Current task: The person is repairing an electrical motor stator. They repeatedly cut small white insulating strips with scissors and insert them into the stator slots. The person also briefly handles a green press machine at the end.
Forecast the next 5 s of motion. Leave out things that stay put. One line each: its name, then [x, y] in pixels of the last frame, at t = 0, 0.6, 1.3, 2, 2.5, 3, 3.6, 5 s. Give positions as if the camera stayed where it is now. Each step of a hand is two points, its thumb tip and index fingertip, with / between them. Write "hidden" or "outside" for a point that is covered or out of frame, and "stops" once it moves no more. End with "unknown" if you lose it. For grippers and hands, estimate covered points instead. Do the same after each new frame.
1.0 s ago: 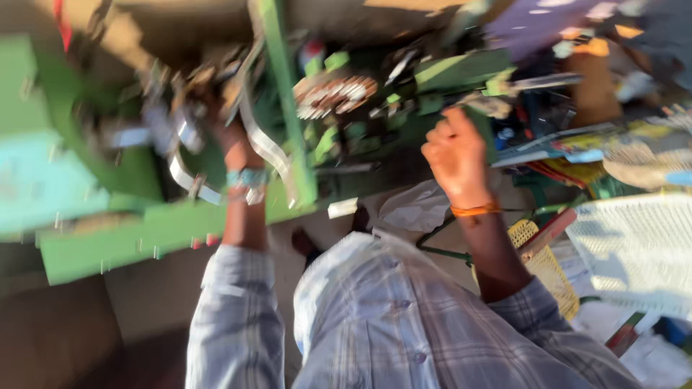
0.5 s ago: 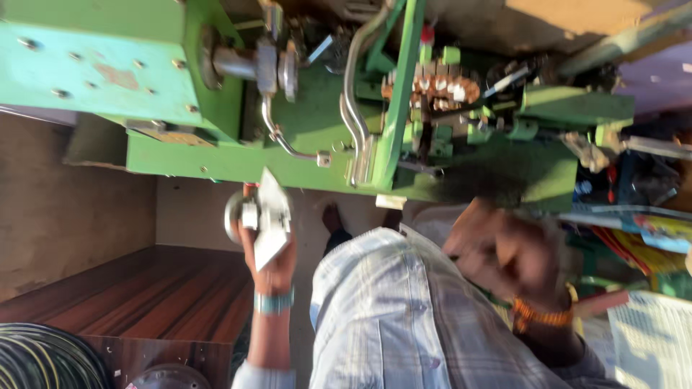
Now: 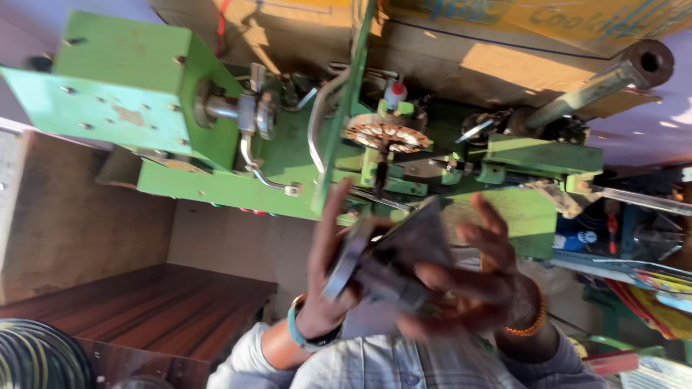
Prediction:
metal winding die with triangular plate and round base: [389, 263] [479, 124] [471, 125] [479, 131] stops
metal winding die with triangular plate and round base: hidden hidden hidden hidden [262, 266] [472, 198] [499, 143] [501, 247]
left hand: [351, 302]/[341, 190] [351, 258]/[356, 244] [273, 166]/[260, 157] [291, 117]/[291, 110] [250, 273]/[245, 270] [446, 198]/[449, 193] [324, 189]/[308, 168] [442, 237]/[441, 223]
right hand: [400, 312]/[402, 318] [481, 138]/[487, 121] [462, 118]/[452, 107] [486, 210]/[483, 205] [416, 235]/[410, 231] [460, 243]/[509, 177] [493, 155]/[543, 106] [535, 236]/[508, 217]

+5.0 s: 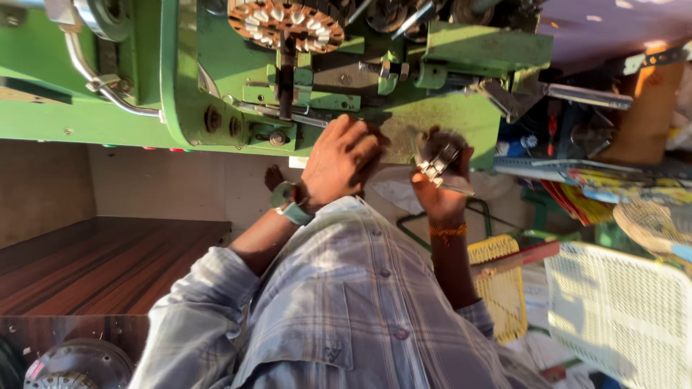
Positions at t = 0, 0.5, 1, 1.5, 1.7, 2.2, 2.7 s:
metal winding die with triangular plate and round base: [441, 162] [400, 149] [406, 139] [417, 129] [426, 127] [447, 125] [425, 135]
small dark hex key: hidden hidden hidden [357, 137] [380, 147] [437, 154] [427, 169]
left hand: [374, 158]/[372, 142] [307, 99]/[290, 103] [299, 97]/[289, 97] [347, 133]/[350, 132] [371, 138]/[373, 138] [440, 142]/[436, 145] [418, 143]/[426, 123]
right hand: [475, 147]/[448, 128] [423, 125]/[390, 131] [420, 105]/[395, 135] [429, 97]/[436, 120] [447, 107]/[457, 122] [455, 162]/[449, 143] [434, 142]/[425, 143]

